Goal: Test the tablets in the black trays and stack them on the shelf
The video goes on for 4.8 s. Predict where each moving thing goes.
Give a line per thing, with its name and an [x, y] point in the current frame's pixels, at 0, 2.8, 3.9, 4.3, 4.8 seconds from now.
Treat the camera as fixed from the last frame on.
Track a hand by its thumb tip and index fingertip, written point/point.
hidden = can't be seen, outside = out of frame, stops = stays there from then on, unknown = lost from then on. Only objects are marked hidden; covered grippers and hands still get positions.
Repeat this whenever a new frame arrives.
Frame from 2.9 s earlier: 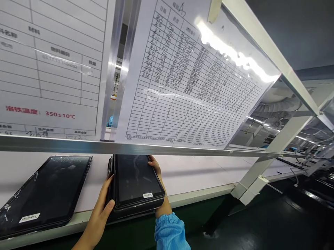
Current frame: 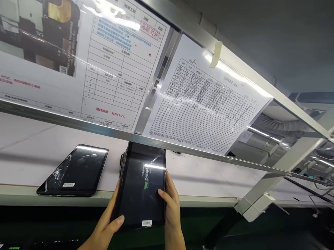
black tablet with white label: [142, 186] [23, 165] [30, 164] stops
black tablet with white label: hidden [145, 175] [142, 174] [141, 179] [142, 191]
left hand: [120, 206]/[119, 181] outside unknown
right hand: [160, 186]/[164, 169] [150, 158]/[150, 156] [149, 161]/[148, 155] [149, 164]/[149, 157] [147, 167]/[145, 158]

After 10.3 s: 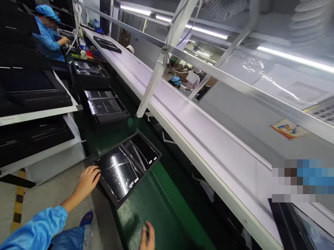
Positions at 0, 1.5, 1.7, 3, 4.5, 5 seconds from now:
black tray with two tablets: [127, 165] [127, 159] [127, 158] [125, 162] stops
left hand: [101, 175]/[102, 174] [119, 151]/[122, 152] [119, 151]/[122, 152] [116, 150]/[119, 151] [139, 137]/[139, 138] [138, 136]/[138, 138]

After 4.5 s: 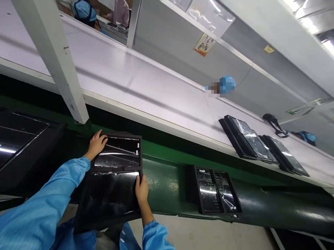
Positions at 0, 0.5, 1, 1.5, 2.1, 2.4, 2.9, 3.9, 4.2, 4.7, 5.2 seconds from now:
black tray with two tablets: [115, 177] [114, 175] [114, 175] [115, 173] [114, 171] [115, 172] [115, 172] [115, 172] [115, 172] [114, 172] [115, 168]
right hand: [140, 176]/[140, 173] [140, 176]/[140, 174] [139, 176]/[141, 173] [94, 186]/[98, 174] [90, 183]/[96, 174] [90, 182]/[96, 174] [90, 183]/[96, 175] [90, 182]/[96, 174] [90, 182]/[96, 174] [89, 182]/[96, 175] [91, 186]/[98, 176]

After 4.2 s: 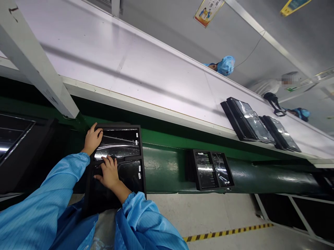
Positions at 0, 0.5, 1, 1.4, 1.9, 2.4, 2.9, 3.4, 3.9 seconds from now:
black tray with two tablets: [117, 165] [116, 165] [115, 160] [118, 164] [115, 168] [127, 173] [175, 182] [179, 179] [169, 173]
flat black foam tray with two tablets: hidden hidden hidden hidden hidden [100, 154] [100, 154] [121, 168] [118, 165]
left hand: [102, 132]/[103, 130] [102, 132]/[103, 130] [102, 136]/[103, 134] [103, 133]/[104, 131] [94, 159]/[90, 147] unknown
right hand: [93, 175]/[98, 167] [93, 175]/[99, 167] [95, 179]/[101, 168] [94, 177]/[100, 167] [140, 173]/[143, 167] [155, 183]/[151, 181] [192, 191]/[187, 191] [165, 186]/[161, 181] [113, 176]/[114, 167]

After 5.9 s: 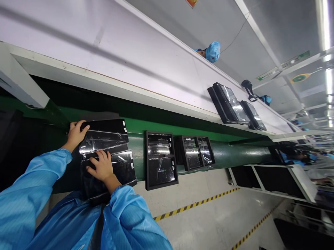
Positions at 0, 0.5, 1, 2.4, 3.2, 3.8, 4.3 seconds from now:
flat black foam tray with two tablets: [107, 157] [107, 157] [107, 157] [106, 157] [105, 159] [152, 162] [168, 164]
left hand: [88, 127]/[85, 122] [88, 126]/[85, 122] [88, 126]/[85, 121] [88, 126]/[85, 121] [92, 115]/[88, 115] [138, 124]/[134, 123] [155, 135]/[155, 132]
right hand: [86, 168]/[90, 160] [86, 168]/[90, 160] [86, 168]/[89, 159] [86, 167]/[89, 159] [131, 183]/[134, 182] [174, 182]/[174, 181] [186, 185]/[187, 186]

